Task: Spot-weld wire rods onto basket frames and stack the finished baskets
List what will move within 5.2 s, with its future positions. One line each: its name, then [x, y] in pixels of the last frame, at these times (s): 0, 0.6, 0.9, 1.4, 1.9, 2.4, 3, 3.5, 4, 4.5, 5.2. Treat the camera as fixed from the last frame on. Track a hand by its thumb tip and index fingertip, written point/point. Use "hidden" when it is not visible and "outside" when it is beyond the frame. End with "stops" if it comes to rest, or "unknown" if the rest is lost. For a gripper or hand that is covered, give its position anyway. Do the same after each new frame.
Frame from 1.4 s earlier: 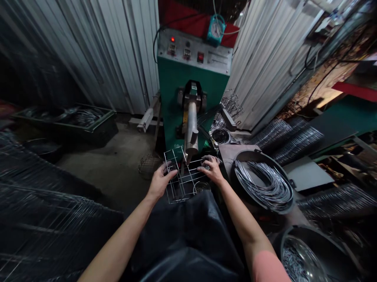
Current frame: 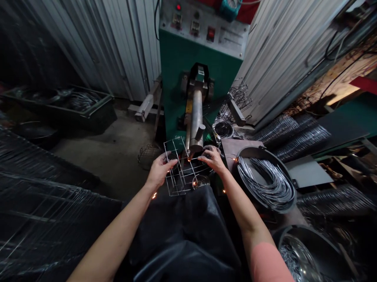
wire basket frame with curved rods: [184, 168] [185, 169] [184, 169] [184, 169] [169, 189] [169, 210] [190, 252] [191, 256] [189, 254] [186, 252] [192, 249]
left hand: [178, 160]/[173, 152] [178, 160]/[173, 152] [178, 160]/[174, 153] [175, 164]/[171, 154] [146, 191]/[145, 181] [124, 211]/[129, 193] outside unknown
right hand: [197, 157]/[201, 159] [196, 157]/[201, 159] [196, 158]/[201, 159] [196, 163]/[199, 160] [207, 168]/[211, 153] [231, 210]/[231, 188] [223, 217]/[221, 208] [229, 219]/[225, 206] unknown

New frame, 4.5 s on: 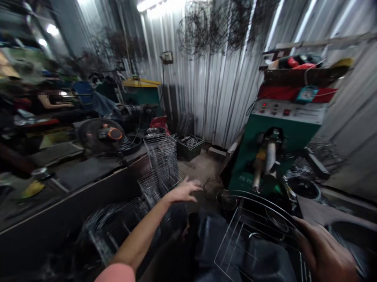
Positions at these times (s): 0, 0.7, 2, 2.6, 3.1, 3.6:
wire basket frame with curved rods: [261, 239] [269, 244] [244, 252] [241, 270] outside outside
left hand: [190, 170]/[198, 175] [216, 195]/[217, 190] [213, 255]/[216, 229] [213, 254]/[216, 232] unknown
right hand: [298, 234]/[294, 218] [299, 216]/[294, 219] [262, 256]/[256, 275] [270, 237]/[258, 240] [277, 254]/[281, 257] [376, 248]/[359, 233]

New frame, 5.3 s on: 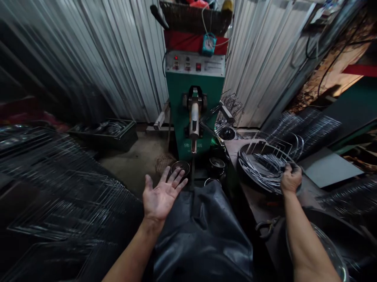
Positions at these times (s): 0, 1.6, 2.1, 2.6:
right hand: [287, 163]/[286, 162] [240, 211]/[243, 201] [240, 230]/[241, 219] [244, 232]/[243, 222]

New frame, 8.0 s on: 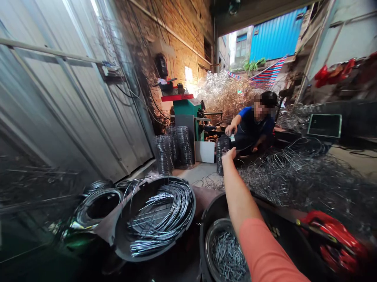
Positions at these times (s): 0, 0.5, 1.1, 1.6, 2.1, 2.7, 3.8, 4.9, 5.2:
small bottle with white neck: [232, 139] [231, 152] [187, 170] outside outside outside outside outside outside
white bottle cap: [232, 136] [231, 149] [190, 160] outside outside outside outside hidden hidden
right hand: [234, 147]/[230, 144] [234, 151]/[232, 150] [191, 168]/[190, 167] outside outside outside outside outside outside

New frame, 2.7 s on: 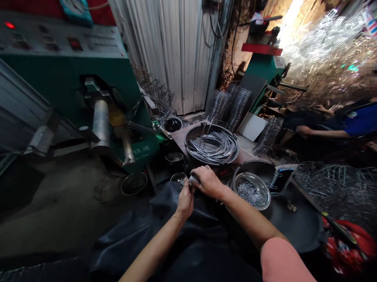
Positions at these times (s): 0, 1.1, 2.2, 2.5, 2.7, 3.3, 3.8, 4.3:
small bottle with white neck: [192, 184] [185, 185] [198, 187] [206, 186] [211, 184] [213, 181] [215, 182] [214, 184]
white bottle cap: [193, 179] [207, 173] hidden hidden hidden hidden hidden hidden
left hand: [187, 177]/[195, 177] [181, 179]/[192, 182] [193, 184]/[201, 178] [202, 184]/[209, 180] [209, 189]/[212, 181] [213, 186]/[214, 181] stops
right hand: [190, 180]/[190, 175] [210, 175]/[205, 168] [208, 189]/[206, 185] [208, 192]/[207, 183] [212, 188]/[211, 181] [217, 182]/[218, 184] stops

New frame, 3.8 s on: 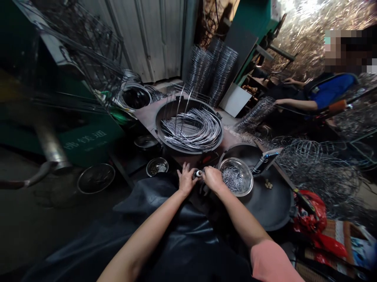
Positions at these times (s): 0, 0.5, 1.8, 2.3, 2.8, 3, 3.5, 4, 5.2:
left hand: [198, 177]/[197, 171] [197, 178]/[197, 171] [152, 174]/[168, 166] [152, 175]/[169, 167] [151, 175]/[169, 168] [150, 176]/[168, 168] [149, 176]/[167, 169] [147, 177]/[167, 170] [191, 180]/[188, 169]
right hand: [202, 173]/[204, 173] [202, 173]/[203, 173] [200, 175]/[200, 176] [197, 176]/[196, 178] [197, 175]/[197, 176] [197, 176]/[197, 178] [195, 177]/[195, 178] [195, 176]/[194, 177] [202, 172]/[201, 169]

